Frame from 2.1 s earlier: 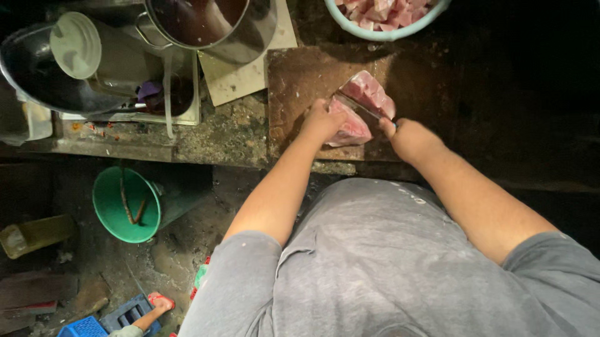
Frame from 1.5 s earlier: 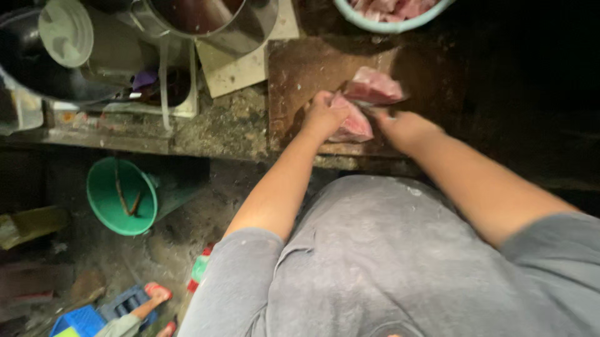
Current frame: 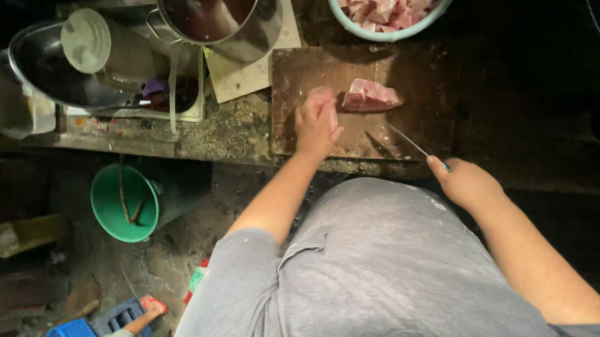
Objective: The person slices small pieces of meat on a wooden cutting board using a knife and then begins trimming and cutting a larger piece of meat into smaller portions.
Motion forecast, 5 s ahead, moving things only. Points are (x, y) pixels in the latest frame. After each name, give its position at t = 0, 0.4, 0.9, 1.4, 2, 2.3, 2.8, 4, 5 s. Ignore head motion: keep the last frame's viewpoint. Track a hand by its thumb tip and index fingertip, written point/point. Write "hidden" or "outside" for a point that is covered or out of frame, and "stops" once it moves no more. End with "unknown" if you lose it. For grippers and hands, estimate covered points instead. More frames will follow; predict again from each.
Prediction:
knife with blue handle: (420, 150) (415, 155) (444, 142) (432, 139) (435, 141) (433, 147) (428, 138) (389, 117) (395, 120)
triangular red meat slab: (322, 108) (315, 85) stops
fatty meat piece with bone: (371, 96) (371, 96) (387, 103) (369, 97) (372, 95) (366, 102) (376, 112) stops
left hand: (343, 130)/(333, 98) (342, 89)/(350, 60) (376, 120)/(380, 95) (358, 123)/(365, 104) (376, 119)/(364, 87) (376, 111)/(355, 91) (374, 141)/(381, 115) (378, 135)/(378, 111) (379, 135)/(379, 115)
right hand: (430, 159)/(445, 172) (424, 163)/(442, 176) (453, 155)/(464, 168) (435, 158)/(451, 157) (441, 163)/(449, 161) (440, 164)/(450, 159) (435, 158)/(450, 158) (401, 143)/(408, 142) (409, 146)/(413, 144)

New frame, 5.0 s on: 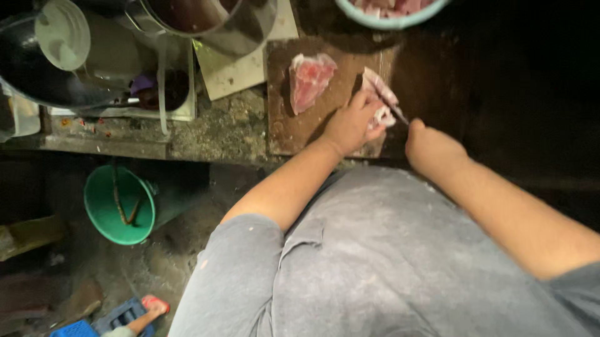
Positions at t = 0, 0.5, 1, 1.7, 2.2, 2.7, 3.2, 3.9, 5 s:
knife with blue handle: (397, 112) (410, 120) (431, 123) (389, 113) (392, 113) (445, 120) (433, 128) (378, 132) (388, 129)
fatty meat piece with bone: (376, 102) (379, 98) (382, 98) (364, 112) (344, 97) (327, 70) stops
left hand: (382, 129)/(381, 109) (379, 127)/(380, 102) (387, 129)/(394, 105) (370, 140)/(372, 116) (357, 118)/(351, 97) (348, 93)/(351, 79) (360, 114)/(366, 101) (356, 118)/(352, 117) (349, 127)/(353, 123)
right hand: (414, 138)/(418, 136) (424, 148)/(431, 149) (439, 148)/(447, 149) (401, 130)/(411, 133) (405, 135)/(411, 135) (447, 143)/(456, 146) (439, 149)/(447, 150) (390, 143)/(398, 146) (408, 148)/(415, 149)

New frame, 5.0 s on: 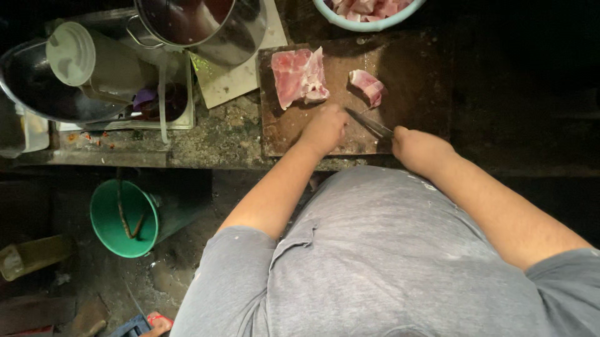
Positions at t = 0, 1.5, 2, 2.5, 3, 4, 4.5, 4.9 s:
knife with blue handle: (377, 127) (390, 130) (375, 128) (394, 140) (403, 127) (365, 112) (404, 131) (394, 132)
small meat strip with skin: (367, 87) (361, 90) (362, 92) (364, 96) (374, 98) stops
left hand: (339, 127)/(344, 123) (355, 116)/(352, 111) (354, 116)/(351, 117) (335, 111)/(336, 102) (359, 111)/(361, 92) (355, 110)/(351, 109) (367, 116)/(365, 107) (366, 117)/(361, 115)
right hand: (397, 144)/(405, 145) (405, 153)/(397, 123) (383, 141)/(373, 113) (417, 161)/(401, 136) (413, 152)/(408, 122) (380, 127)/(368, 105) (416, 158)/(410, 127) (409, 155)/(399, 125)

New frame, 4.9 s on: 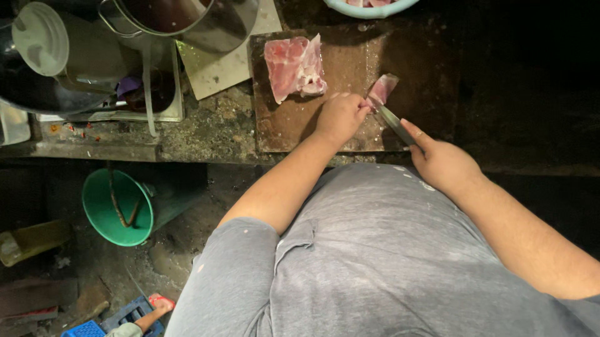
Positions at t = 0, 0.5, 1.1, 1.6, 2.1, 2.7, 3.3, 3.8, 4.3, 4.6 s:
knife with blue handle: (397, 126) (392, 125) (402, 120) (395, 115) (404, 132) (414, 122) (392, 118) (391, 126) (412, 145) (410, 141)
small meat strip with skin: (381, 92) (379, 90) (385, 88) (381, 86) (404, 76) stops
handful of diced meat: hidden hidden hidden hidden hidden (367, 102) (366, 101) (370, 100) (354, 103) (350, 98)
left hand: (368, 109)/(363, 107) (364, 101)/(360, 100) (377, 103)/(368, 97) (376, 108)/(371, 102) (365, 100)/(368, 77) (358, 103)/(356, 90) (366, 103)/(365, 101) (366, 104)/(363, 101) (338, 90)/(334, 87) (351, 106)/(346, 90)
right hand: (413, 151)/(403, 119) (403, 145)/(393, 114) (417, 148)/(409, 115) (406, 136)/(397, 105) (421, 154)/(411, 125) (422, 147)/(419, 115) (397, 133)/(391, 100) (401, 143)/(394, 113) (431, 165)/(416, 136) (431, 162)/(417, 136)

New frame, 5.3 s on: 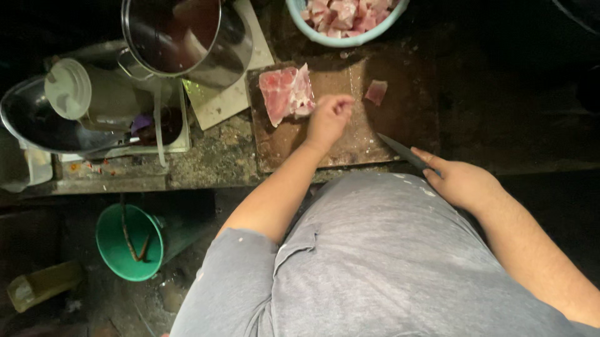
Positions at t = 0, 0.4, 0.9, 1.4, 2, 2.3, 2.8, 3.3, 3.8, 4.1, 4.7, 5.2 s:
knife with blue handle: (408, 154) (413, 154) (416, 150) (402, 141) (369, 136) (368, 138) (358, 132) (387, 151) (376, 143) (375, 142) (370, 141) (382, 141)
small meat strip with skin: (376, 92) (376, 92) (378, 81) (351, 122) (340, 122) (340, 122) (338, 120) (343, 131) (345, 124) stops
handful of diced meat: (341, 107) (331, 32) hidden hidden hidden hidden hidden hidden hidden hidden hidden hidden
left hand: (350, 106)/(352, 98) (345, 46)/(334, 26) (374, 101)/(378, 79) (345, 124)/(350, 107) (343, 129)/(339, 127) (343, 130)/(341, 128) (339, 125)/(337, 124) (347, 134)/(350, 117) (346, 131)/(344, 129) (346, 130)/(346, 130) (343, 125)/(340, 115) (353, 131)/(349, 127)
right hand: (425, 173)/(414, 148) (428, 173)/(419, 146) (429, 171)/(421, 143) (414, 161)/(425, 157) (385, 154)/(396, 155) (381, 153)/(392, 155) (374, 146)/(379, 145) (403, 170)/(414, 172) (390, 161)/(402, 163) (387, 160)/(399, 162) (380, 154)/(390, 156) (398, 159)/(408, 162)

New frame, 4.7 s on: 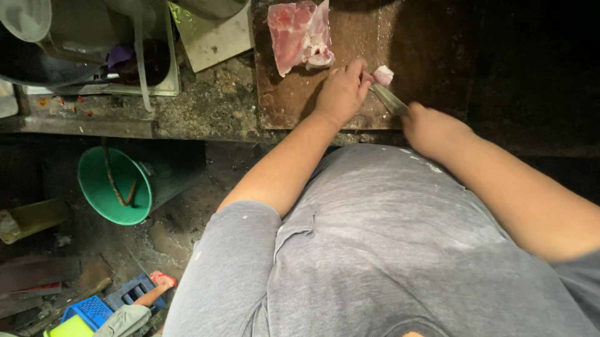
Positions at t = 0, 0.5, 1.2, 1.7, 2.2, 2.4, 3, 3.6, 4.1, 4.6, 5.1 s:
knife with blue handle: (395, 105) (411, 106) (384, 86) (423, 121) (409, 106) (400, 99) (430, 121) (413, 107) (409, 109) (434, 117) (410, 108)
small meat strip with skin: (382, 76) (383, 77) (381, 72) (388, 85) (386, 79) (386, 78) (395, 86) (387, 82) (387, 79) (388, 84) (384, 84)
left hand: (367, 83)/(366, 71) (379, 91)/(375, 86) (375, 88)/(371, 82) (379, 88)/(384, 74) (382, 85)/(376, 83) (382, 86)/(376, 84) (385, 89)/(395, 73) (385, 87)/(381, 83) (376, 80)/(378, 65) (388, 85)/(387, 79) (384, 87)/(380, 84)
right hand: (405, 120)/(414, 123) (426, 128)/(436, 132) (398, 102)/(404, 104) (436, 140)/(446, 145) (422, 126)/(431, 132) (410, 116)/(418, 119) (443, 142)/(451, 147) (420, 125)/(428, 128) (420, 128)/(429, 131) (441, 136)/(450, 142) (422, 128)/(430, 133)

